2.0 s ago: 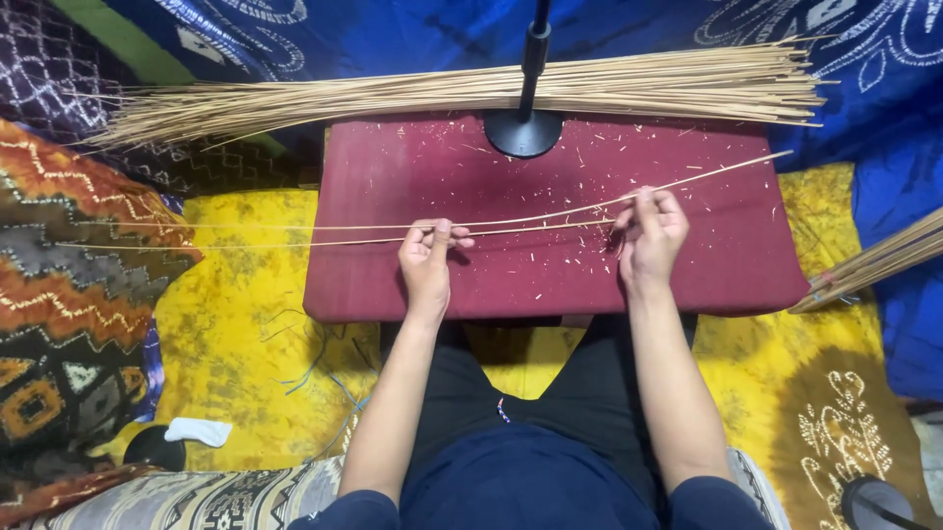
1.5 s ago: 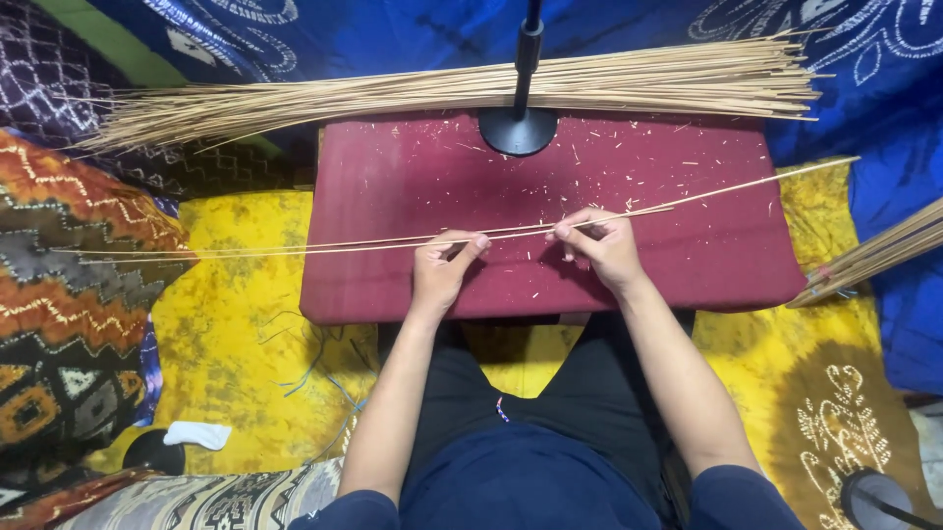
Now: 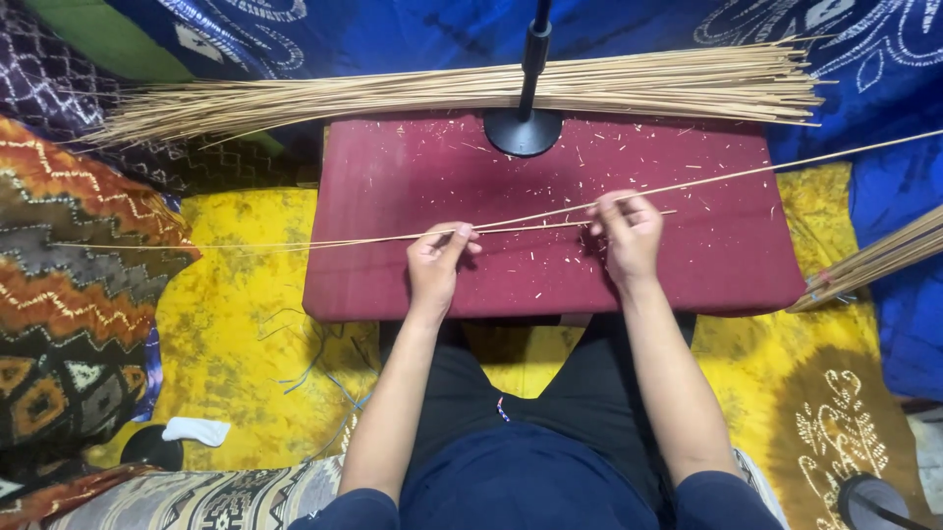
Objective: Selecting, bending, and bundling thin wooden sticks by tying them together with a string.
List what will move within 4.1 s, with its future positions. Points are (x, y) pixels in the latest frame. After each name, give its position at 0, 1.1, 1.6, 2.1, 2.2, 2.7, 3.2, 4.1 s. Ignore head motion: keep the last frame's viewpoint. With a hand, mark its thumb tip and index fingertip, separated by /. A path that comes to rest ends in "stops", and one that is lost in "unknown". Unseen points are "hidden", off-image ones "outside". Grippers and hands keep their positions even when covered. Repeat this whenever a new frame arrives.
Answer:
thin wooden stick: (626, 197) (684, 187) (665, 187) (665, 188) (661, 188) (544, 217) (512, 216) (479, 228)
left hand: (469, 228)/(470, 227) (387, 223)/(407, 223) (442, 221)/(449, 225) (439, 223)/(442, 225) (435, 222)/(437, 224) (457, 226)/(455, 228) (437, 222)/(438, 224) (457, 226)/(453, 229)
right hand: (602, 193)/(602, 200) (649, 183)/(641, 188) (590, 199)/(591, 204) (613, 191)/(610, 193) (626, 187)/(624, 190) (585, 206)/(584, 209) (618, 191)/(620, 196) (579, 208)/(582, 211)

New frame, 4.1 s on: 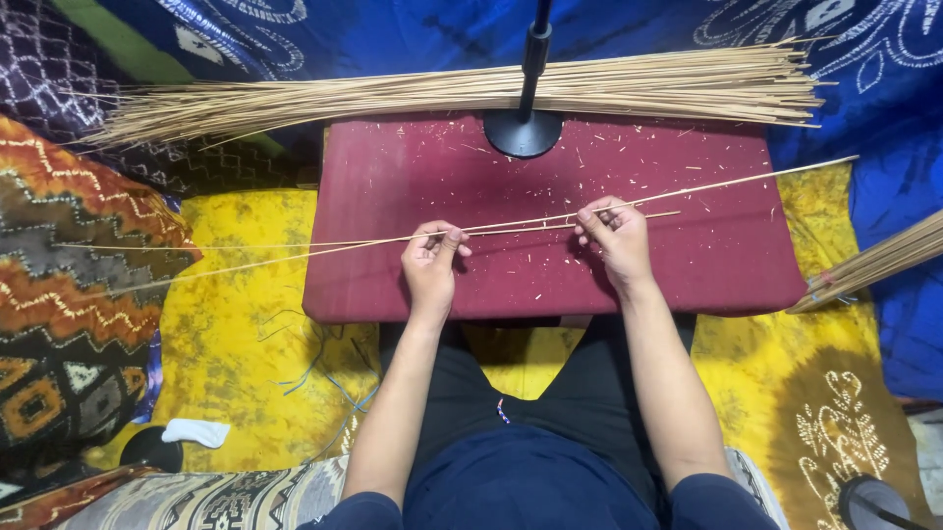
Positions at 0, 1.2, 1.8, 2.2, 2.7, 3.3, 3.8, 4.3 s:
thin wooden stick: (479, 228) (492, 228) (485, 228) (485, 228) (469, 226) (429, 237) (405, 279) (405, 278)
left hand: (458, 226)/(454, 229) (460, 227)/(456, 229) (459, 228)/(455, 229) (457, 227)/(453, 229) (446, 225)/(442, 227) (471, 233)/(465, 234) (509, 264)/(509, 258) (508, 265)/(508, 258)
right hand: (579, 208)/(582, 211) (585, 218)/(602, 215) (589, 215)/(606, 213) (588, 218)/(605, 212) (607, 206)/(625, 200) (587, 216)/(603, 215) (552, 260)/(562, 249) (552, 258)/(555, 247)

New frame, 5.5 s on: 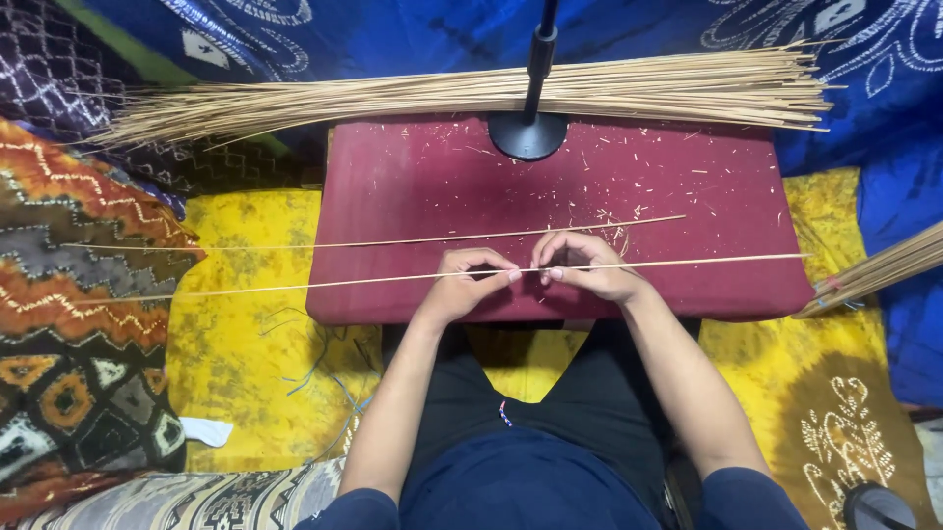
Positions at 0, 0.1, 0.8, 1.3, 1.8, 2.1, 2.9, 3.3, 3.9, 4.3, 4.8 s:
right hand: (552, 272)/(545, 264) (551, 272)/(544, 264) (552, 268)/(543, 254) (553, 268)/(540, 251) (552, 270)/(538, 253) (552, 271)/(537, 252) (550, 271)/(533, 247) (551, 272)/(533, 248) (549, 271)/(536, 242) (550, 271)/(533, 247) (555, 275)/(525, 272)

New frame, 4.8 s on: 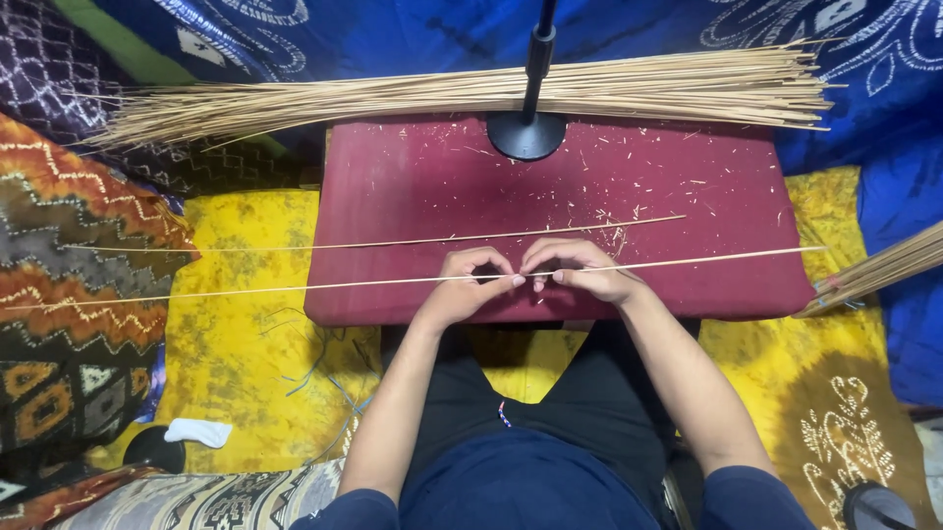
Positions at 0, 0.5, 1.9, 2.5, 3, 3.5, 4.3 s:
thin wooden stick: (427, 280) (431, 282) (435, 282) (435, 282) (434, 281) (447, 280) (374, 299)
left hand: (517, 283)/(511, 280) (519, 284)/(515, 281) (519, 284)/(515, 281) (520, 283)/(516, 281) (519, 283)/(516, 281) (520, 280)/(520, 276) (486, 240)/(490, 231)
right hand: (555, 276)/(526, 273) (554, 275)/(528, 271) (557, 275)/(530, 261) (557, 273)/(530, 257) (556, 275)/(528, 255) (554, 273)/(531, 252) (630, 192)/(679, 174)

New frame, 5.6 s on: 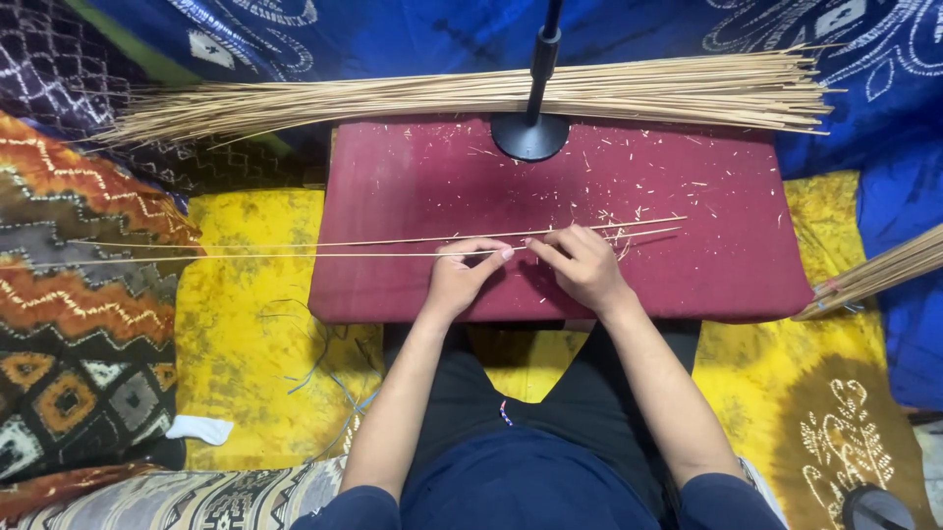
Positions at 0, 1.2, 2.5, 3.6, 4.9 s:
thin wooden stick: (317, 255) (288, 270) (259, 211) (230, 182) (249, 232)
left hand: (513, 256)/(511, 248) (508, 250)/(504, 243) (505, 246)/(503, 242) (486, 236)/(483, 232) (469, 230)/(470, 227)
right hand: (551, 240)/(535, 245) (553, 232)/(543, 238) (552, 239)/(544, 242) (559, 245)/(554, 246) (602, 217)/(591, 222)

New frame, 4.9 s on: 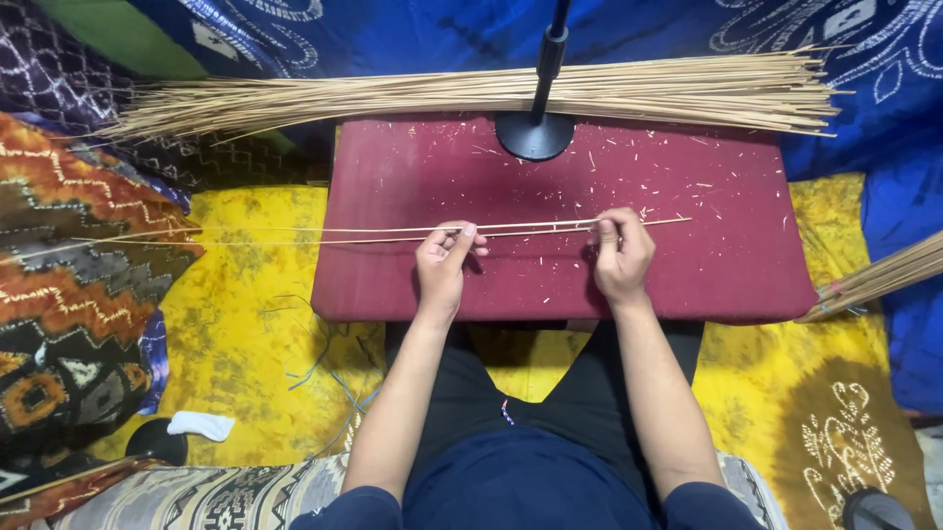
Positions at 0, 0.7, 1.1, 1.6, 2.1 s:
thin wooden stick: (250, 228) (303, 244) (321, 250) (306, 252) (309, 260)
left hand: (471, 228)/(472, 225) (477, 231)/(475, 229) (480, 232)/(480, 231) (480, 231)/(480, 230) (505, 246)/(501, 241)
right hand: (604, 216)/(594, 221) (657, 210)/(671, 198) (630, 215)/(694, 190) (585, 218)/(579, 200) (567, 231)/(556, 233)

